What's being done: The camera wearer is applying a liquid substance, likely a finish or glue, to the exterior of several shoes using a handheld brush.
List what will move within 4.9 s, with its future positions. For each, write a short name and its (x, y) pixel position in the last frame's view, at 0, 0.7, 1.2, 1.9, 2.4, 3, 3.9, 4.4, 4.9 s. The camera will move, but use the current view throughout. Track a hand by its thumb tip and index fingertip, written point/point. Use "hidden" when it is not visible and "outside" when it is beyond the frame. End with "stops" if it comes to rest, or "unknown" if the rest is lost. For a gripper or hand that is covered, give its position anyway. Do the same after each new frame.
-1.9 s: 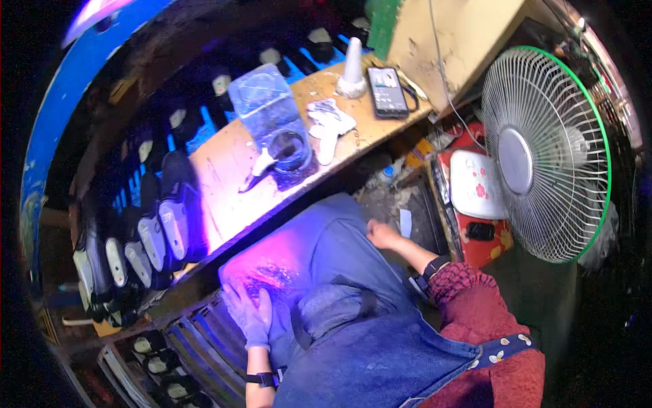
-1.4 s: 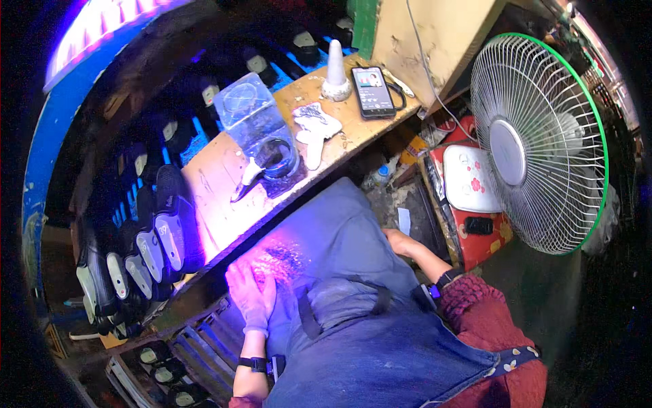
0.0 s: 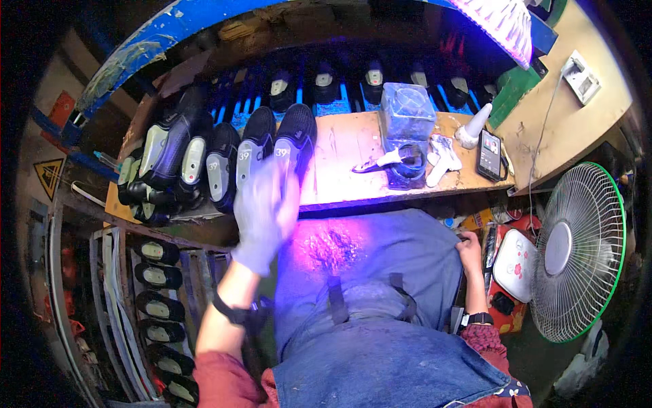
glue brush with taped handle: (381, 161) (366, 162) (440, 136) (444, 156) (440, 149) (434, 158) (330, 137) (350, 178) (380, 207)
black shoe on grey last: (293, 148) (296, 150) (302, 130) (305, 202) (305, 206) (305, 208) (308, 234) (309, 233) (308, 222)
left hand: (290, 181)/(285, 164) (314, 159)/(301, 114) (318, 159)/(288, 100) (294, 197)/(286, 170) (295, 202)/(286, 179) (294, 207)/(285, 185) (305, 246)/(294, 210) (302, 232)/(294, 201) (296, 204)/(295, 193)
right hand: (458, 243)/(462, 234) (374, 161)/(377, 158) (432, 132)/(434, 135) (436, 146)/(441, 150) (444, 141)/(442, 141) (426, 157)/(431, 157) (320, 134)/(331, 138) (337, 177)/(346, 181) (356, 209)/(369, 209)

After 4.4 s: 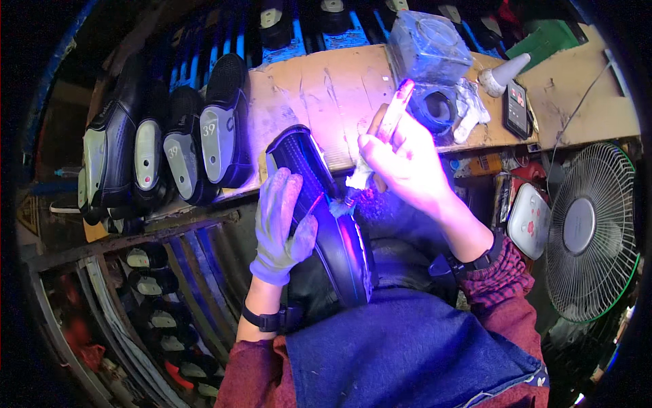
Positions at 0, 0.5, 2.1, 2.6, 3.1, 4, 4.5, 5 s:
glue brush with taped handle: (377, 143) (451, 219) (474, 104) (464, 138) (362, 95) (318, 202) (363, 110) (448, 82)
black shoe on grey last: (321, 216) (322, 208) (325, 192) (325, 177) (322, 179) (290, 209) (268, 183) (247, 53)
left hand: (313, 217)/(296, 176) (298, 180)/(299, 170) (276, 156)/(314, 155) (313, 191)/(314, 175) (309, 194)/(314, 178) (269, 194)/(276, 177) (306, 189)/(288, 166) (239, 55)/(245, 40)
right hand: (360, 144)/(371, 147) (418, 225)/(434, 220) (454, 105)/(462, 111) (456, 127)/(458, 130) (346, 85)/(364, 92) (345, 262)/(336, 195) (355, 138)/(346, 107) (448, 78)/(445, 69)

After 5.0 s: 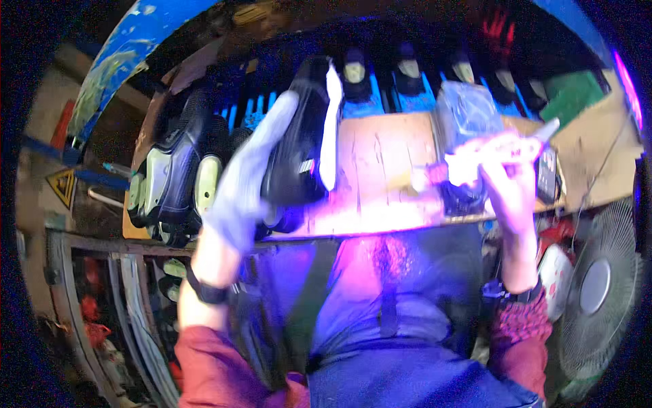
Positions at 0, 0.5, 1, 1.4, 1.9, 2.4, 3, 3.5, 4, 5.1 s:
glue brush with taped handle: (474, 163) (499, 179) (491, 176) (491, 176) (473, 198) (383, 173) (412, 222) (467, 296) (463, 277) (493, 171)
black shoe on grey last: (304, 133) (292, 75) (313, 89) stops
black shoe on grey last: (280, 214) (281, 186) (282, 169) (301, 185) (358, 261) (354, 276) (355, 274) (357, 268) (338, 235) (332, 240)
left hand: (296, 129)/(301, 112) (313, 72)/(295, 59) (307, 164)/(276, 123) (325, 183)/(293, 126) (363, 274)/(345, 236) (362, 307)/(348, 266) (366, 296)/(348, 254) (348, 257)/(344, 237) (362, 306)/(361, 241) (307, 269)/(333, 243)
right hand: (474, 160)/(472, 150) (504, 179)/(506, 170) (486, 175)/(490, 170) (485, 174)/(488, 165) (487, 186)/(482, 187) (373, 166)/(384, 172) (397, 215)/(407, 221) (431, 304)/(449, 298) (432, 280)/(451, 274) (483, 165)/(492, 169)

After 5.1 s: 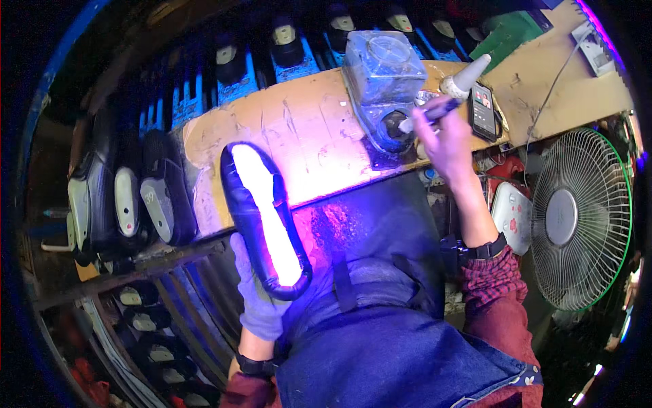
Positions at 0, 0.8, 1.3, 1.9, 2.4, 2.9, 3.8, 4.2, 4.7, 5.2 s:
glue brush with taped handle: (426, 116) (298, 130) (309, 219) (310, 217) (244, 188) (323, 100) (409, 118) (423, 123) stops
black shoe on grey last: (265, 220) (285, 212) (276, 213) (234, 259) (232, 263) (226, 214) (189, 69) (207, 71) stops
black shoe on pale green last: (92, 184) (92, 184) (92, 184) (92, 184) (92, 184) (92, 184) (92, 184) (96, 185) (213, 132) (252, 136)
left hand: (241, 257)/(263, 223) (268, 233)/(290, 219) (254, 230)/(290, 209) (271, 241)/(255, 217) (264, 242)/(246, 226) (205, 217)/(249, 197) (210, 60)/(188, 70) (93, 147)/(65, 147) (225, 148)/(182, 95) (268, 162)/(262, 91)
right hand: (413, 111)/(425, 115) (282, 128)/(303, 128) (290, 249)/(309, 232) (315, 301)/(270, 249) (259, 283)/(248, 215) (331, 117)/(326, 107) (411, 121)/(413, 107) (422, 119)/(421, 113) (417, 124)/(417, 116) (415, 125)/(417, 114)

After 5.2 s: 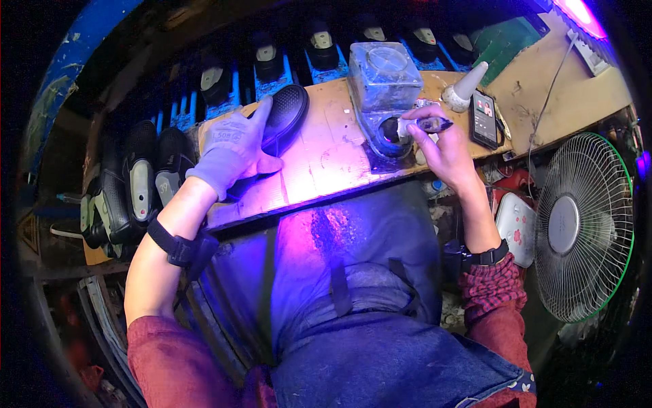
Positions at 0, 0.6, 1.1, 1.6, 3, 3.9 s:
glue brush with taped handle: (420, 126) (369, 154) (287, 136) (308, 174) (317, 119) (418, 117)
black shoe on pale green last: (260, 138) (288, 237) (289, 253) (288, 250) (287, 227) (278, 216)
left hand: (273, 162)/(270, 97) (268, 231)/(259, 219) (281, 261)/(269, 236) (280, 254)/(271, 242) (306, 292)/(291, 221) (243, 231)/(277, 207)
right hand: (410, 130)/(411, 120) (368, 137)/(370, 139) (276, 130)/(291, 136) (292, 172)/(302, 172) (301, 102)/(312, 101) (413, 112)/(424, 114)

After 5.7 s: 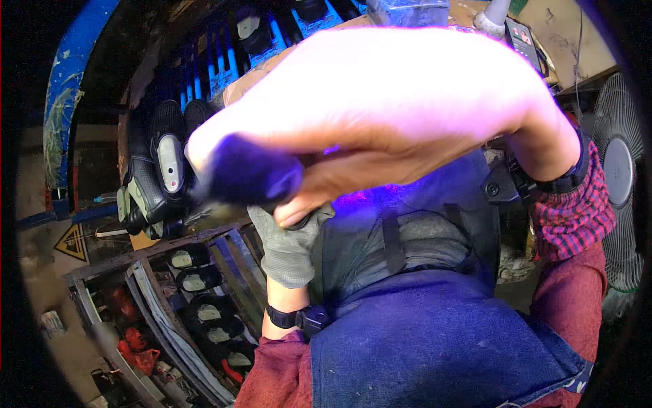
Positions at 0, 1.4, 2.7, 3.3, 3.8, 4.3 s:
glue brush with taped handle: (255, 178) (435, 50) (481, 53) (450, 50) (406, 85) (328, 64)
black shoe on pale green last: (295, 209) (190, 60) (206, 53) stops
black shoe on grey last: (201, 122) (201, 122) (225, 138) (209, 86) (300, 172) (311, 175)
left hand: (319, 197)/(288, 165) (211, 45)/(188, 59) (248, 160)/(222, 108) (255, 124)/(191, 74) (328, 206)/(307, 161) (343, 225)/(318, 183)
right hand: (299, 222)/(259, 185) (435, 47)/(436, 38) (465, 52)/(462, 49) (443, 53)/(443, 43) (408, 68)/(406, 71) (316, 60)/(332, 67)

